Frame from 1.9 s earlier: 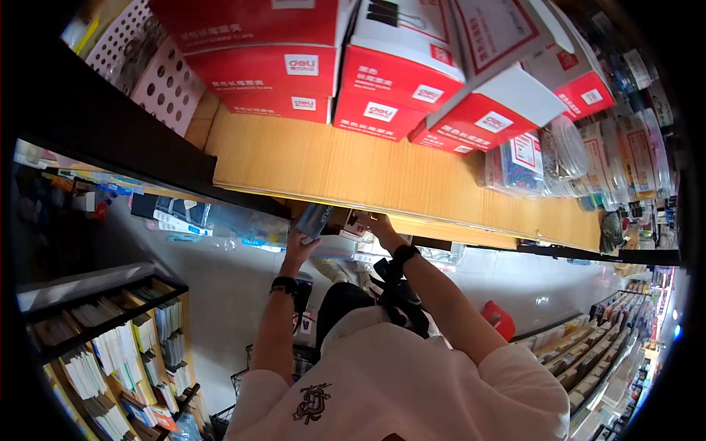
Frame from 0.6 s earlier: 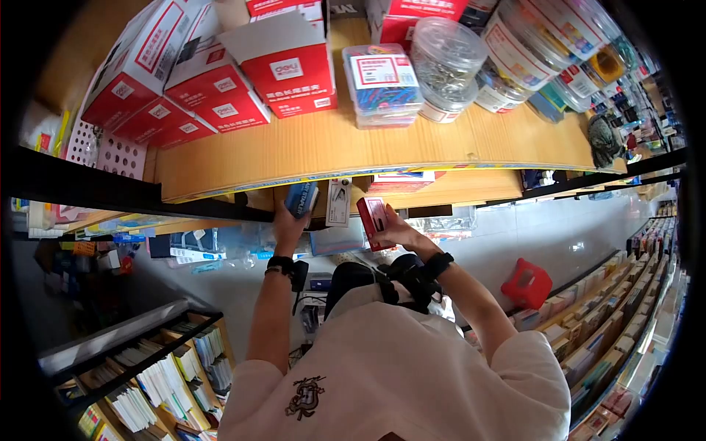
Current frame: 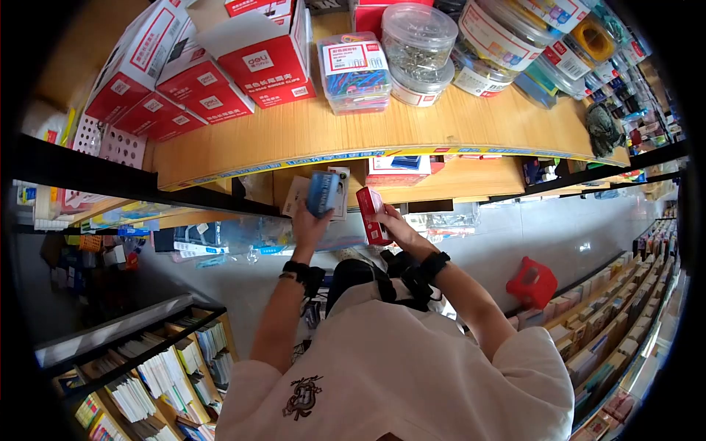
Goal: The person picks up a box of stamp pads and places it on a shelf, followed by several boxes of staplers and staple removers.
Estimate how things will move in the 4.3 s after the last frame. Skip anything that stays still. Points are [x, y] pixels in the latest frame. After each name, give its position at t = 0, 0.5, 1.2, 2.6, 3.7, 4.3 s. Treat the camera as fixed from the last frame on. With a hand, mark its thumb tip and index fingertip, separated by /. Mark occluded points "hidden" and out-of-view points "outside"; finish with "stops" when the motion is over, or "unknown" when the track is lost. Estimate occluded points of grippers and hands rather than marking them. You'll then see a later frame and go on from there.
blue Easy Stapler box: [322, 194] [337, 185] [335, 188] [323, 187] stops
small red and white box: [373, 215] [394, 232] [383, 233] [381, 224] [284, 192] [276, 193]
left hand: [332, 211]/[311, 200] [347, 202]/[325, 188] [336, 213]/[317, 188] [307, 209]/[289, 189] [295, 255]/[274, 241] [289, 247]/[284, 238]
right hand: [373, 219]/[370, 211] [389, 237]/[396, 222] [377, 238]/[382, 224] [375, 229]/[378, 218] [270, 194]/[288, 184] [282, 189]/[285, 180]

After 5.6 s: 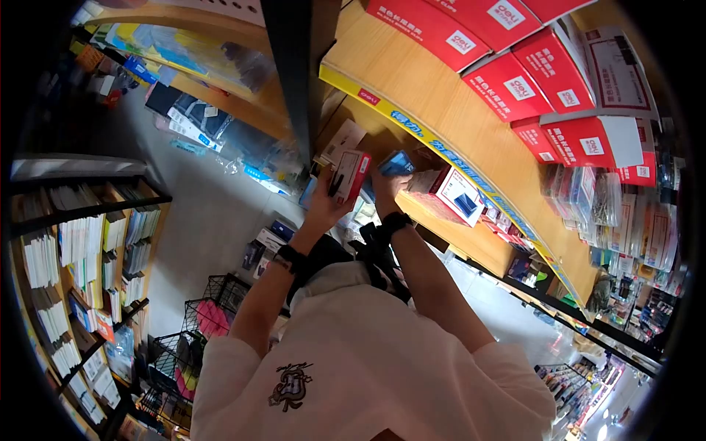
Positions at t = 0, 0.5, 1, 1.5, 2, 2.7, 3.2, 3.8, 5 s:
blue Easy Stapler box: [396, 166] [396, 164] [395, 179] [413, 246] [409, 245] [344, 290] [354, 329] [364, 319] [352, 135]
small red and white box: [349, 178] [324, 201] [333, 199] [402, 168] [408, 170] stops
white box with black stapler picture: hidden [381, 178] [379, 191] [394, 249] [391, 248] [345, 291] [355, 326] [358, 319] [343, 146]
left hand: [353, 201]/[332, 166] [327, 223]/[309, 193] [334, 222]/[321, 190] [398, 189]/[395, 158] [387, 216]/[377, 200] [348, 299]/[323, 282] [355, 343]/[339, 323] [361, 332]/[346, 313] [321, 341]/[325, 329]
right hand: [370, 167]/[413, 176] [370, 168]/[415, 172] [376, 193]/[408, 174] [401, 258]/[424, 231] [402, 259]/[419, 229] [351, 314]/[346, 263] [365, 343]/[352, 327] [376, 333]/[364, 317] [354, 136]/[337, 141]

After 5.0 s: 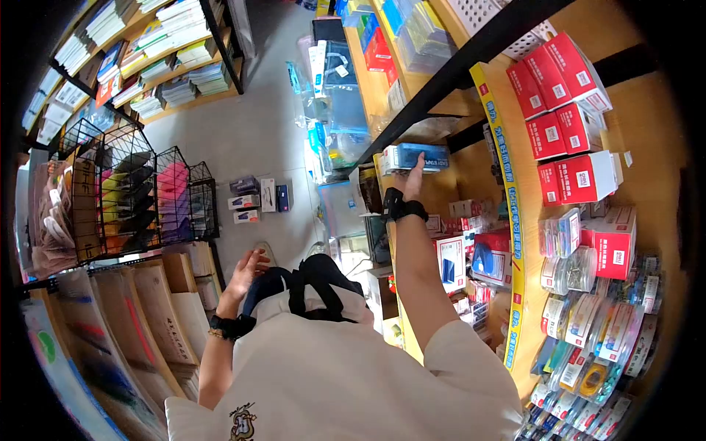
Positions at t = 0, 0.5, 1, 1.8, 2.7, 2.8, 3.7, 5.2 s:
blue Easy Stapler box: [420, 158] [419, 154] [419, 154] [419, 154] [419, 154] [419, 154] [419, 154] [428, 186]
left hand: [256, 252]/[265, 253] [258, 252]/[266, 251] [249, 251]/[254, 251] [263, 259]/[263, 259] [194, 273]/[196, 274] [193, 264]/[194, 266] [224, 218]/[219, 220] [395, 170]/[393, 146]
right hand: [425, 155]/[409, 152] [424, 151]/[406, 148] [392, 212]/[398, 208] [389, 230]/[392, 226] [270, 246]/[276, 245] [265, 244]/[270, 244] [294, 216]/[296, 215] [419, 178]/[438, 184]

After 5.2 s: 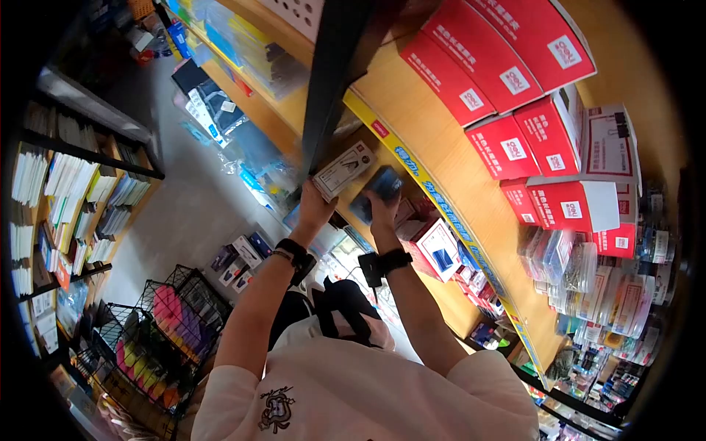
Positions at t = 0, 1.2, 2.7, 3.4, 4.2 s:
blue Easy Stapler box: [377, 193] [371, 268] [393, 211] stops
white box with black stapler picture: [343, 171] [365, 181] [377, 209] stops
small plain white box: [336, 179] [359, 190] hidden hidden hidden
left hand: [335, 198]/[318, 176] [354, 193]/[351, 188] [234, 306]/[235, 303] [249, 363]/[252, 361] [233, 292]/[233, 292]
right hand: [363, 193]/[385, 182] [362, 276]/[378, 251] [381, 218]/[410, 198] [311, 282]/[315, 263] [247, 273]/[251, 274]

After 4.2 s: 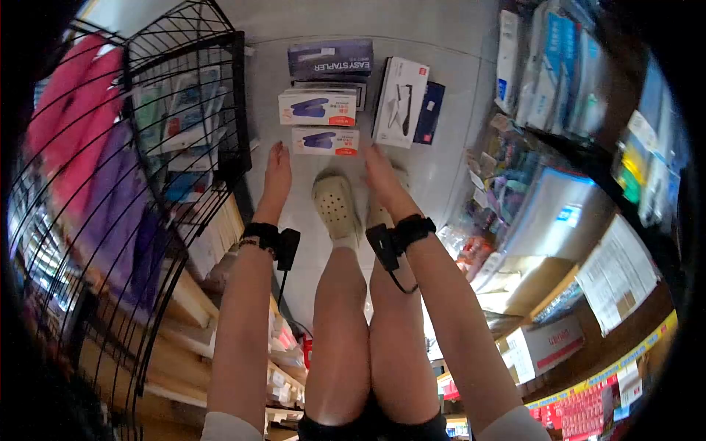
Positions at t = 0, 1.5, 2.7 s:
white boxes with purple stapler pictures: [318, 108] outside hidden
right hand: [368, 147]/[364, 148] outside unknown

